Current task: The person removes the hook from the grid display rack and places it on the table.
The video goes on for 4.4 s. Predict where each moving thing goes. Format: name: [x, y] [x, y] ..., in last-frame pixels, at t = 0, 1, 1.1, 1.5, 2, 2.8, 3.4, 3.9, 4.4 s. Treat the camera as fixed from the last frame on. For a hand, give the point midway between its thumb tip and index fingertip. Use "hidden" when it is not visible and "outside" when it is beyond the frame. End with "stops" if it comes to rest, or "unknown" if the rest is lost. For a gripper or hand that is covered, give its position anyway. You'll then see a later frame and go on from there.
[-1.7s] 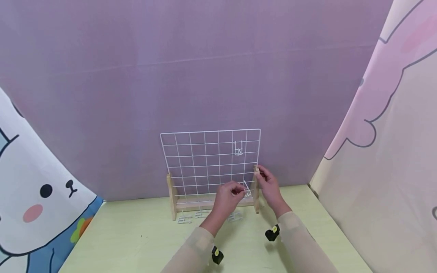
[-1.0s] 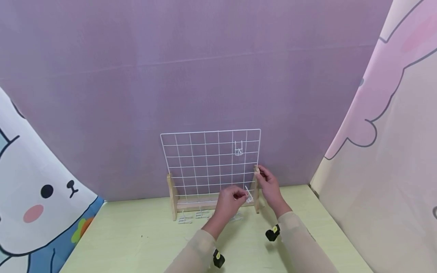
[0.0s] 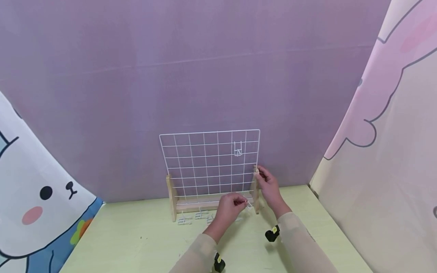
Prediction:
white wire hook: [249, 204] [250, 210] [250, 211] [249, 212] stops
left hand: [246, 203] [247, 206] [247, 207] [246, 208] [246, 208] [245, 207] [245, 207] [244, 205] [243, 191]

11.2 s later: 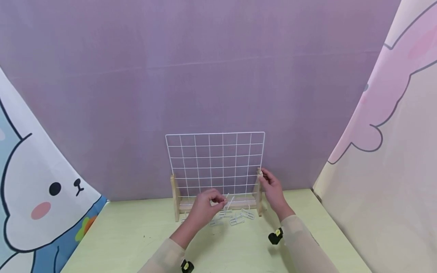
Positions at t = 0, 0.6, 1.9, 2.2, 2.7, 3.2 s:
white wire hook: [229, 202] [229, 211] [226, 227] stops
left hand: [225, 203] [225, 211] [222, 225] stops

